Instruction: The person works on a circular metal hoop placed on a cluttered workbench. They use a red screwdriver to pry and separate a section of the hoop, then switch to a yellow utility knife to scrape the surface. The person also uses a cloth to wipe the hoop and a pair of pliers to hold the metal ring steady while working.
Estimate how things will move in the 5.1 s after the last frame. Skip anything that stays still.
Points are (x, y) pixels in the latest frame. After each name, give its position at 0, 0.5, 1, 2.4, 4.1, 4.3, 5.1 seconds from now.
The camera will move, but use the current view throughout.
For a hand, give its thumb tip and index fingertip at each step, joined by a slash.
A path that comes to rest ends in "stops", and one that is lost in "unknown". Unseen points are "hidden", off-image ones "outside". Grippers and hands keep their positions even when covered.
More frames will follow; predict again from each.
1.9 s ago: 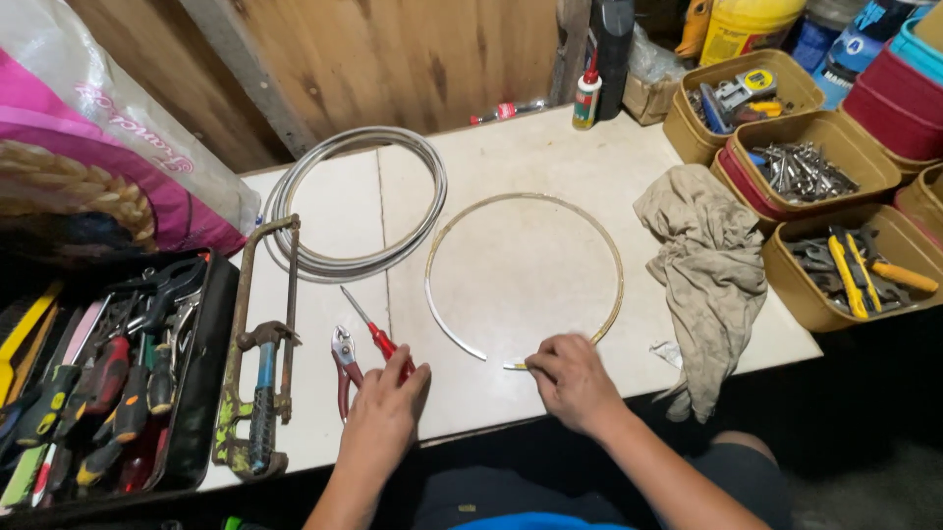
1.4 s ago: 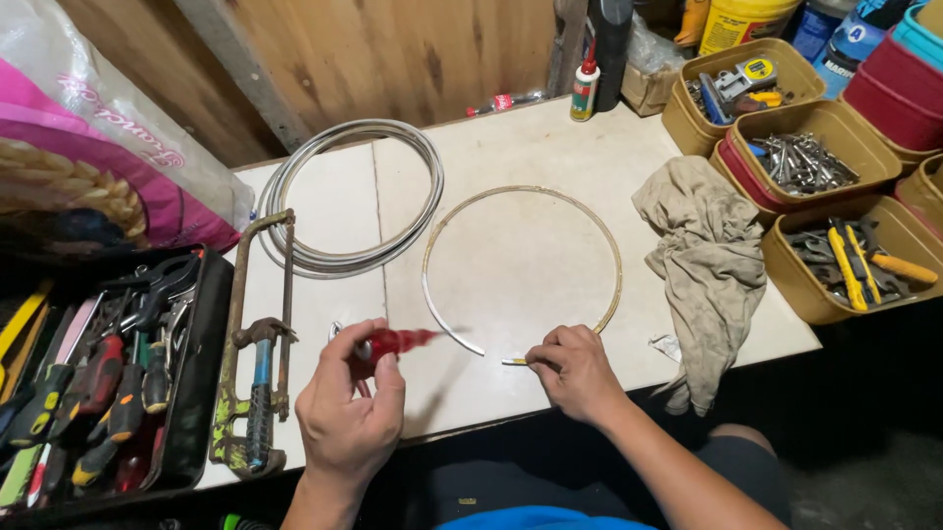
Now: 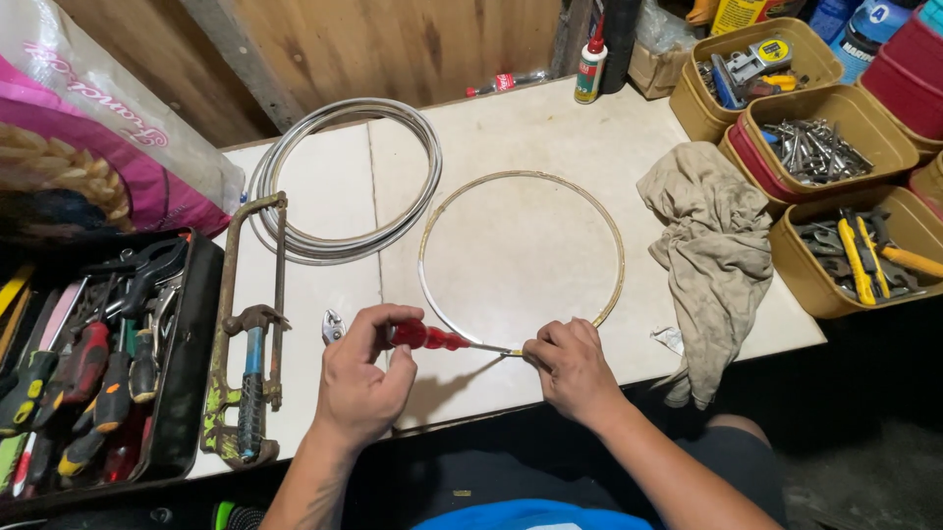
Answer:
red screwdriver: (439, 339) (430, 339) (424, 335) (427, 354) (298, 366) stops
small yellow-handled screwdriver: (905, 258) (905, 258) (905, 258) (905, 258) (938, 232) outside (477, 430)
left hand: (403, 349)/(414, 314) (409, 348)/(407, 323) (404, 328)/(393, 313) (408, 367)/(408, 346) unknown
right hand: (534, 354)/(527, 355) (526, 354)/(531, 360) (525, 353)/(529, 359) (532, 355)/(526, 351) outside outside (569, 347)/(568, 349)

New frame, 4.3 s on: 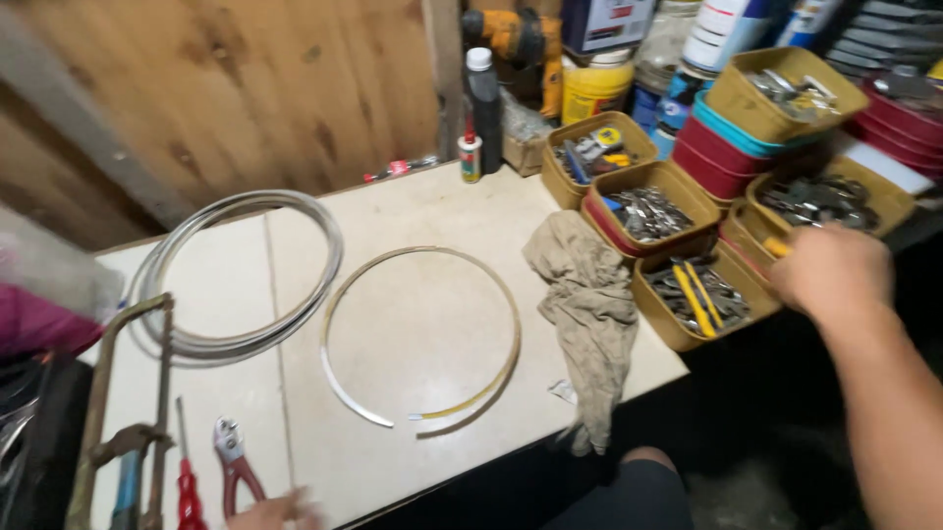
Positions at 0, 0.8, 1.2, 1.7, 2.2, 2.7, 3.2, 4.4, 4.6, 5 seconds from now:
open gold and silver metal hoop: (421, 334) (421, 334) (419, 313) (435, 363) (432, 358) (382, 376) stops
small yellow-handled screwdriver: (778, 247) (392, 512) (354, 486) (422, 493) (447, 481) (425, 481) (426, 484) (427, 497) (427, 487) (424, 494)
dirty beige cloth: (586, 309) (586, 309) (586, 309) (586, 309) (586, 309) (586, 309) (503, 296) (459, 284) stops
left hand: (314, 518)/(307, 486) (402, 493)/(406, 479) (380, 492)/(381, 486) (422, 515)/(415, 480) (437, 509)/(442, 476) (422, 506)/(425, 477) (420, 509)/(422, 481) (426, 490)/(426, 481) (420, 500)/(427, 475) (419, 494)/(423, 484)
right hand: (785, 270)/(798, 260) (473, 409)/(473, 410) (507, 331)/(512, 339) (533, 297)/(512, 308) (531, 304)/(514, 311) (560, 302)/(563, 299) (488, 297)/(494, 268) (464, 318)/(465, 288) stops

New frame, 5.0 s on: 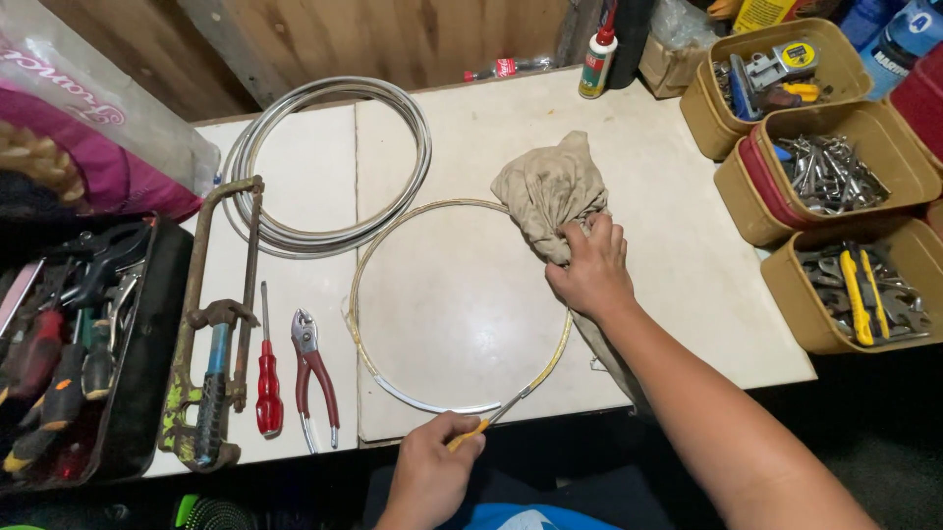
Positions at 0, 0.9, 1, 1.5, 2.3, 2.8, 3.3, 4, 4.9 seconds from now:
open gold and silver metal hoop: (461, 306) (461, 307) (461, 308) (462, 302) (451, 306) (472, 298) (481, 289) (484, 288) (466, 299)
small yellow-handled screwdriver: (477, 428) (478, 424) (480, 425) (477, 421) (426, 335) (440, 337) stops
dirty beige cloth: (566, 233) (567, 234) (566, 234) (570, 236) (565, 245) (572, 239) (573, 234) (576, 234) (588, 249)
left hand: (477, 437)/(481, 426) (481, 433)/(482, 430) (481, 437)/(482, 429) (473, 439)/(474, 421) (424, 378)/(415, 357) outside outside (213, 517)/(229, 500) (394, 388)/(388, 372)
right hand: (556, 268)/(564, 232) (554, 268)/(565, 233) (554, 268)/(564, 232) (556, 268)/(570, 231) (558, 269)/(581, 240) (575, 267)/(599, 243) (578, 259)/(592, 243) (579, 255)/(594, 244) (572, 271)/(601, 242)

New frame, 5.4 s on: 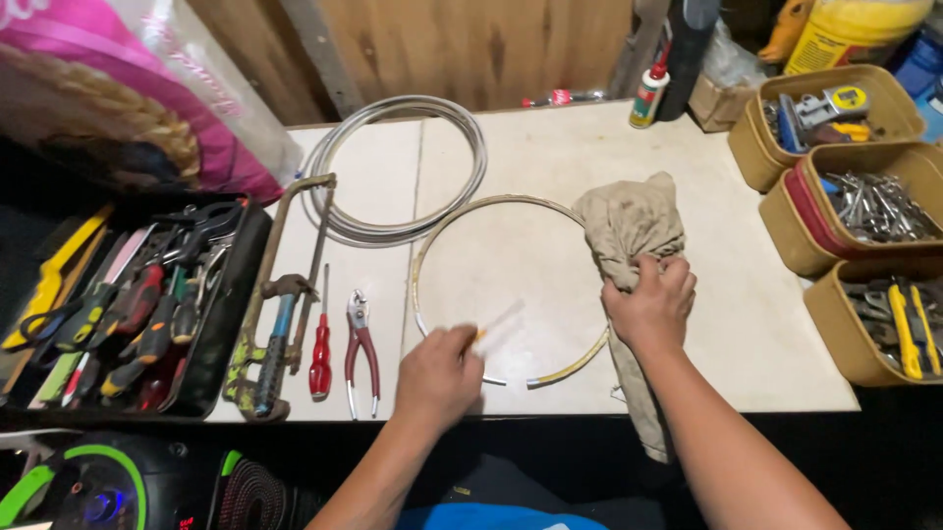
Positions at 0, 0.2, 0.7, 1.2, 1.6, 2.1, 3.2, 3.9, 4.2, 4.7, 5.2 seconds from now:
open gold and silver metal hoop: (513, 289) (513, 292) (511, 289) (514, 294) (513, 294) (512, 297) (500, 306) stops
small yellow-handled screwdriver: (477, 337) (486, 399) (487, 391) (493, 394) (495, 401) (492, 404) (517, 412) (521, 411) (514, 414) (526, 407) (528, 413)
dirty beige cloth: (634, 262) (633, 261) (633, 262) (633, 260) (631, 260) (630, 260) (730, 270) stops
left hand: (472, 354)/(472, 331) (478, 413)/(485, 402) (483, 405)/(478, 406) (470, 409)/(489, 409) (492, 405)/(491, 403) (471, 422)/(474, 417) (508, 425)/(518, 407) (512, 433)/(526, 407) (508, 432)/(526, 409) (527, 419)/(528, 406) (514, 428)/(532, 412)
right hand: (608, 285)/(638, 266) (610, 287)/(637, 263) (610, 293)/(638, 264) (611, 294)/(640, 265) (610, 295)/(637, 265) (607, 294)/(637, 266) (599, 313)/(610, 318) (618, 291)/(601, 294) (615, 293)/(601, 295) stops

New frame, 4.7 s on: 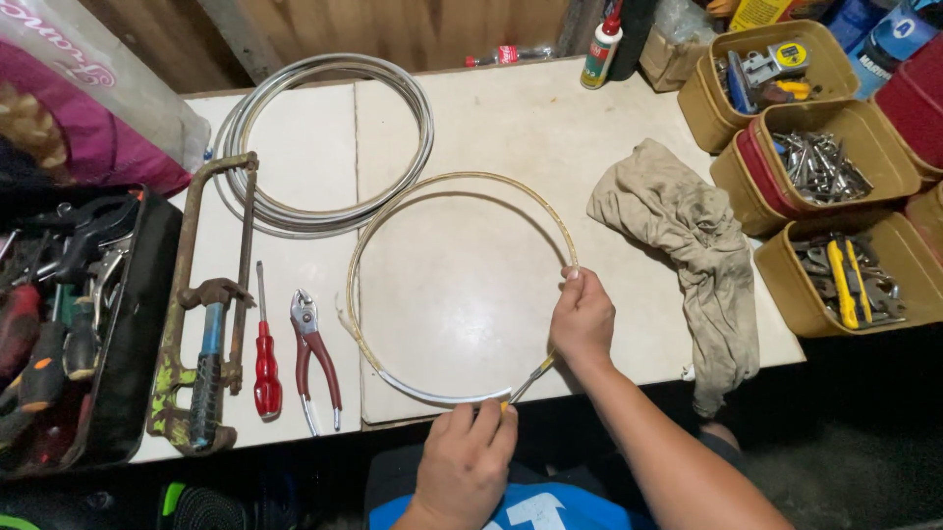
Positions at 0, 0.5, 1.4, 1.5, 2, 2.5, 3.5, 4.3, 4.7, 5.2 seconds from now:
small yellow-handled screwdriver: (504, 405) (504, 406) (488, 395) (489, 393) (488, 389) (511, 380) (495, 385) (495, 386) (503, 380) (504, 383)
left hand: (509, 421)/(509, 406) (492, 426)/(510, 407) (474, 422)/(483, 412) (480, 414)/(483, 409) (485, 399)/(492, 393) (501, 410)/(499, 412) (495, 395)/(499, 387) (488, 412)/(502, 391) (501, 399)/(499, 402) (501, 400)/(498, 402)
right hand: (577, 275)/(564, 274) (576, 273)/(565, 272) (556, 322)/(547, 296) (550, 329)/(536, 316) (551, 341)/(545, 324) (551, 342)/(545, 325) (550, 339)/(545, 325) (549, 341)/(547, 315) (540, 365)/(527, 347) (532, 360)/(533, 359)

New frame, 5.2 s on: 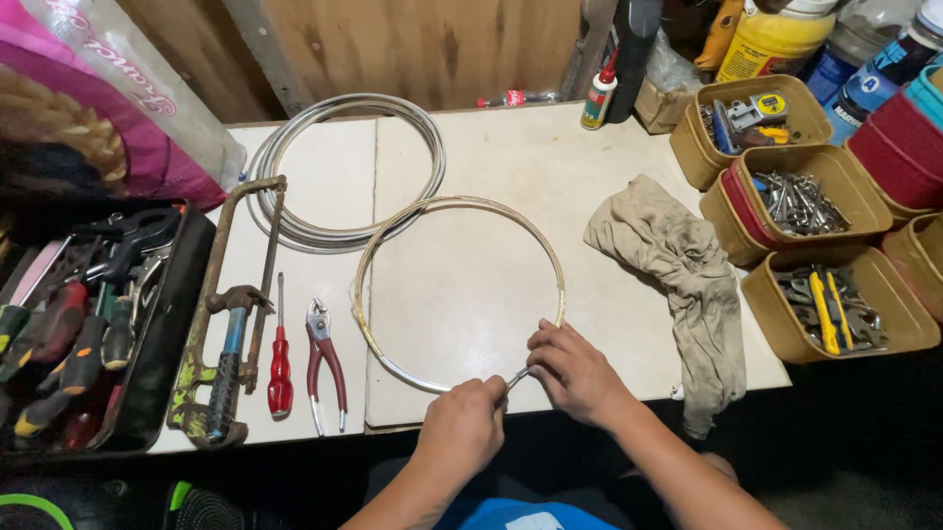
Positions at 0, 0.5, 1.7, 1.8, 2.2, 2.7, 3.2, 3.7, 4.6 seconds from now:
open gold and silver metal hoop: (460, 293) (457, 299) (509, 286) (510, 285) (512, 286) stops
small yellow-handled screwdriver: (504, 389) (491, 400) (465, 382) (466, 383) (475, 379) (479, 382) (484, 381) (491, 375) (502, 380)
left hand: (500, 405)/(497, 407) (486, 421)/(490, 409) (460, 388)/(465, 380) (461, 387)/(466, 381) (445, 399)/(465, 390) (474, 385)/(476, 383) (472, 392)/(479, 390) (482, 388)/(479, 383) (495, 391)/(490, 389)
right hand: (530, 367)/(531, 366) (579, 239)/(583, 228) (594, 347)/(596, 328) (594, 347)/(596, 330) (596, 345)/(598, 330) (592, 345)/(594, 328) (592, 344)/(594, 329) (594, 343)/(595, 329) (557, 375)/(556, 359)

